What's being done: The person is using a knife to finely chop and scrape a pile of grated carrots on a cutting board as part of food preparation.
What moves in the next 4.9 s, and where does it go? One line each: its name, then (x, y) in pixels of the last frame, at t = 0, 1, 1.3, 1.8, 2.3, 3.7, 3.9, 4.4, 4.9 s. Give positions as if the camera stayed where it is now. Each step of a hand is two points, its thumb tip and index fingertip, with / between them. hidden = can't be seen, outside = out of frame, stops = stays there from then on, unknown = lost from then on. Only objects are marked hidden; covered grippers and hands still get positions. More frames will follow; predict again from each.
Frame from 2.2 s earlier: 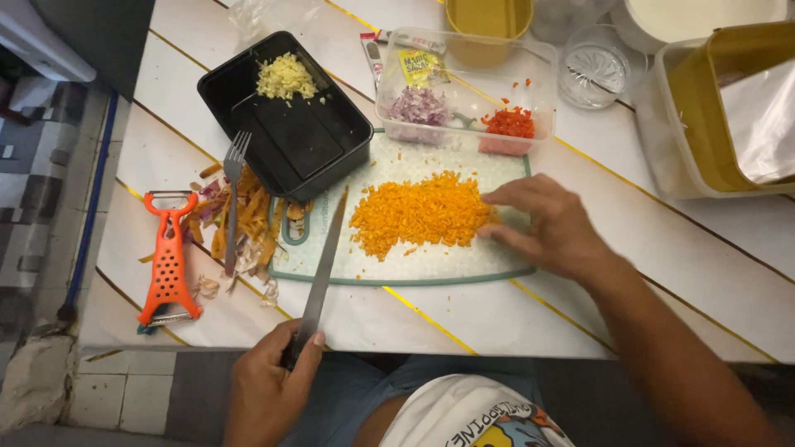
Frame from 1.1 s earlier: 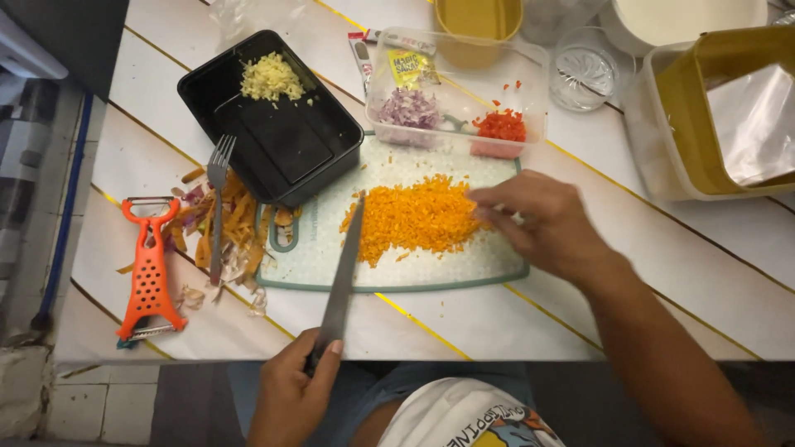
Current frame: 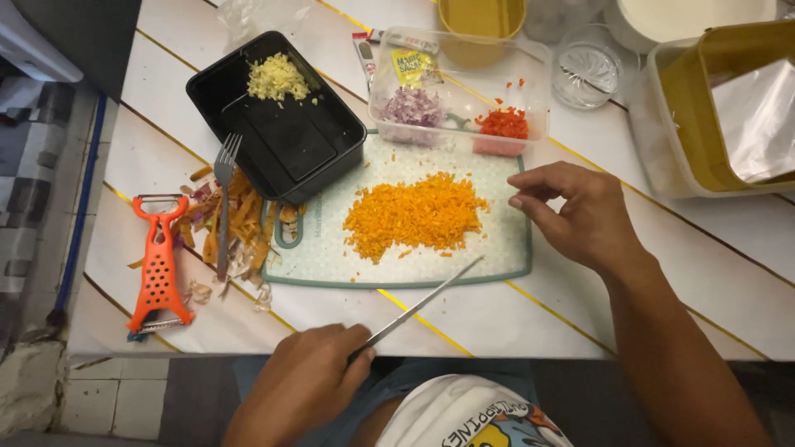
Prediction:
kitchen knife with black handle: (400, 319) (316, 278) (314, 276) (307, 267) (332, 255) (326, 260) (343, 284) (333, 297) (348, 292)
pile of chopped carrots: (414, 215) (414, 215) (410, 217) (391, 221) (381, 226) (392, 222) (401, 213) stops
left hand: (370, 356)/(355, 365) (299, 334)/(285, 348) (302, 322)/(287, 336) (294, 313)/(282, 324) (316, 298)/(305, 307) (305, 300)/(289, 320) (322, 319)/(315, 338) (307, 346)/(298, 361) (304, 326)/(310, 303)
right hand: (516, 200)/(513, 185) (486, 186)/(466, 168) (479, 197)/(440, 186) (432, 187)/(399, 169) (423, 203)/(390, 203) (431, 208)/(407, 188) (405, 264)/(369, 245) (439, 244)/(404, 219) (415, 278)/(372, 257)

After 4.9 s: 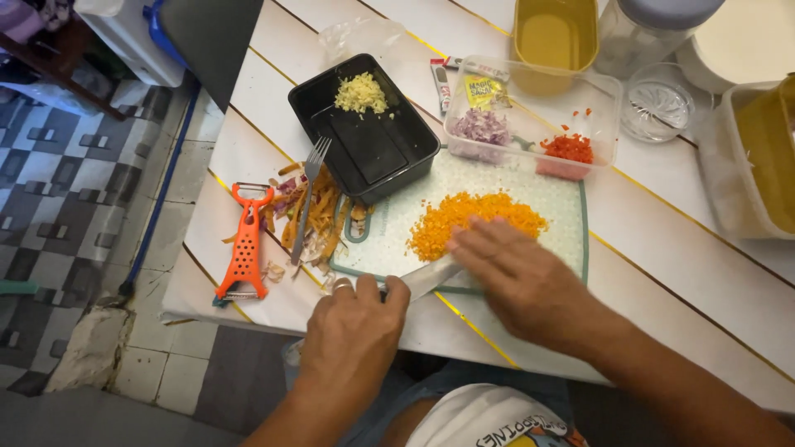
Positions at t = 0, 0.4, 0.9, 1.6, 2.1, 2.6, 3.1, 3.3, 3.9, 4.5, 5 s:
kitchen knife with black handle: (420, 281) (405, 280) (349, 278) (366, 286) (406, 276) (419, 270) (433, 273) (435, 266) (445, 266) (457, 282) (411, 275)
pile of chopped carrots: (475, 217) (475, 217) (451, 225) (462, 226) (480, 225) stops
left hand: (379, 305)/(386, 285) (357, 311)/(359, 289) (337, 330)/(332, 322) (358, 336)/(350, 349) (407, 322)/(395, 335) (420, 316)/(406, 335) (426, 331)/(413, 344) (425, 324)/(415, 330) (433, 316)/(422, 325) (439, 322)/(439, 338) (395, 321)/(400, 337)
right hand: (484, 273)/(451, 249) (479, 266)/(447, 240) (432, 286)/(437, 220) (476, 239)/(485, 185) (551, 216)/(540, 197) (524, 244)/(519, 243) (522, 255)/(516, 247) (537, 255)/(534, 249) (529, 247)/(537, 244) (502, 261)/(469, 246) (554, 231)/(540, 214)

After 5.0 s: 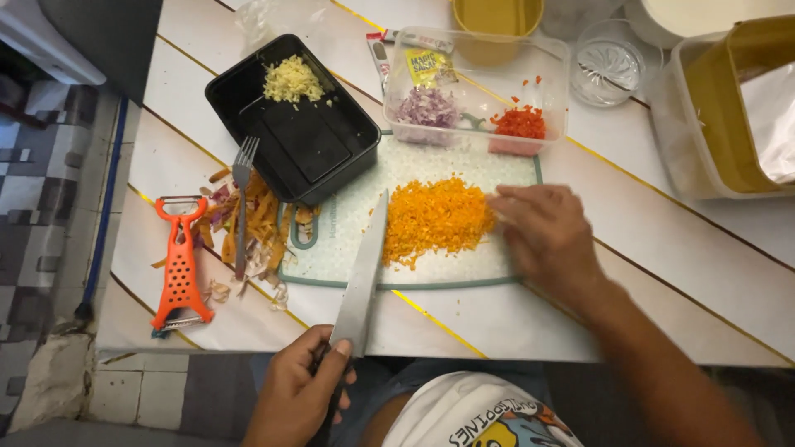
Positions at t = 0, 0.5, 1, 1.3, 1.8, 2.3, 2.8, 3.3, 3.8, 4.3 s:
kitchen knife with black handle: (361, 284) (379, 281) (395, 281) (426, 287) (462, 285) (468, 285) (480, 283) (475, 281) (483, 281) (487, 281)
left hand: (347, 338)/(356, 353) (365, 342)/(370, 349) (378, 341)/(385, 348) (410, 349)/(411, 352) (441, 360)/(440, 308) (437, 363)/(451, 305) (449, 359)/(460, 305) (448, 358)/(455, 303) (451, 356)/(463, 303) (455, 355)/(468, 301)
right hand: (507, 220)/(490, 204) (489, 221)/(498, 220) (487, 223)/(491, 216) (512, 235)/(518, 239) (516, 245)/(512, 241) (523, 243)/(510, 238) (527, 246)/(512, 240) (524, 243)/(518, 241) stops

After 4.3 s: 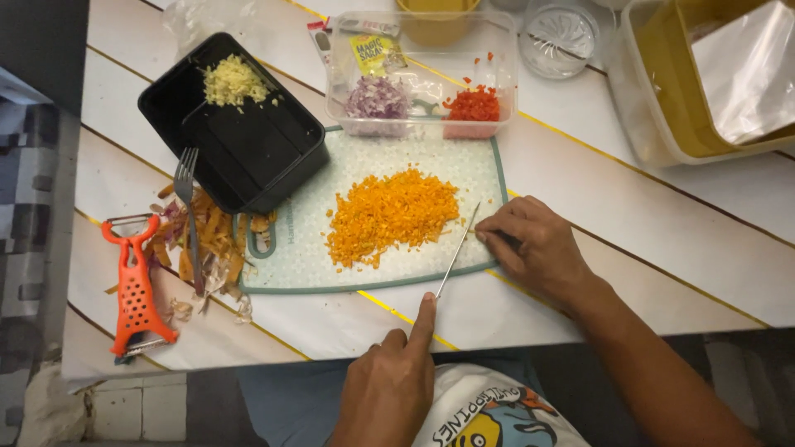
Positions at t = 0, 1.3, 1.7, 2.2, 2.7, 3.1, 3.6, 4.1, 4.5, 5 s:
kitchen knife with black handle: (447, 273) (454, 273) (457, 274) (426, 280) (422, 286) (425, 284) (432, 282) (433, 280) (432, 277) (372, 297)
left hand: (422, 352)/(429, 297) (435, 345)/(437, 295) (437, 350)/(441, 298) (404, 358)/(409, 304) (400, 364)/(405, 310) (403, 361)/(408, 306) (410, 358)/(414, 306) (411, 360)/(417, 307) (406, 350)/(413, 302) (337, 365)/(359, 310)
right hand: (481, 232)/(477, 230) (484, 233)/(483, 233) (488, 235)/(485, 231) (469, 237)/(464, 228) (460, 242)/(456, 236) (460, 244)/(456, 237) (460, 247)/(456, 240) (465, 255)/(455, 239) (461, 257)/(455, 241) (387, 266)/(377, 263)

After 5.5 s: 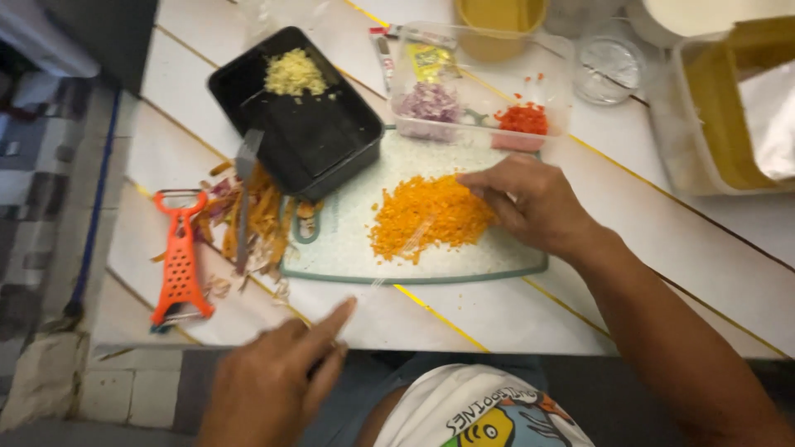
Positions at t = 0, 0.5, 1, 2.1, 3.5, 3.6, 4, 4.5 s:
kitchen knife with black handle: (385, 276) (437, 277) (412, 281) (369, 270) (349, 275) (352, 270) (355, 264) (362, 256)
pile of chopped carrots: (430, 215) (430, 215) (430, 215) (426, 214) (356, 218) (356, 218) (356, 218) (422, 195)
left hand: (339, 349)/(350, 301) (407, 323)/(423, 285) (388, 334)/(394, 290) (372, 323)/(358, 281) (344, 324)/(338, 286) (345, 324)/(340, 284) (347, 318)/(342, 281) (350, 302)/(347, 278)
right hand: (482, 189)/(461, 178) (533, 189)/(519, 175) (503, 208)/(486, 187) (429, 250)/(438, 180) (352, 183)/(332, 160) (361, 187)/(345, 155) (453, 255)/(456, 159) (452, 258)/(468, 162)

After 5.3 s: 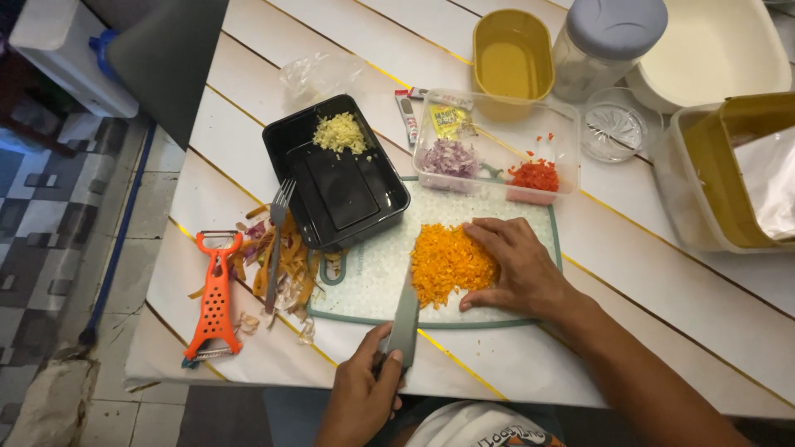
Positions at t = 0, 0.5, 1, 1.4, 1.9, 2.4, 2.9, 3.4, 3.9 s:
pile of chopped carrots: (450, 262) (437, 274) (432, 270) (432, 269) (434, 268) (436, 268) (436, 269) (438, 273) (431, 281)
left hand: (396, 352)/(396, 325) (402, 353)/(403, 327) (400, 348)/(404, 322) (402, 345)/(410, 321) (403, 346)/(409, 322) (406, 348)/(411, 322) (403, 350)/(406, 324) (397, 356)/(409, 332) (379, 345)/(388, 314)
right hand: (462, 311)/(466, 226) (429, 322)/(421, 246) (416, 306)/(411, 257) (414, 295)/(410, 260) (416, 287)/(408, 262) (419, 276)/(417, 258) (418, 272)/(414, 250) (424, 273)/(416, 256) (420, 256)/(408, 235)

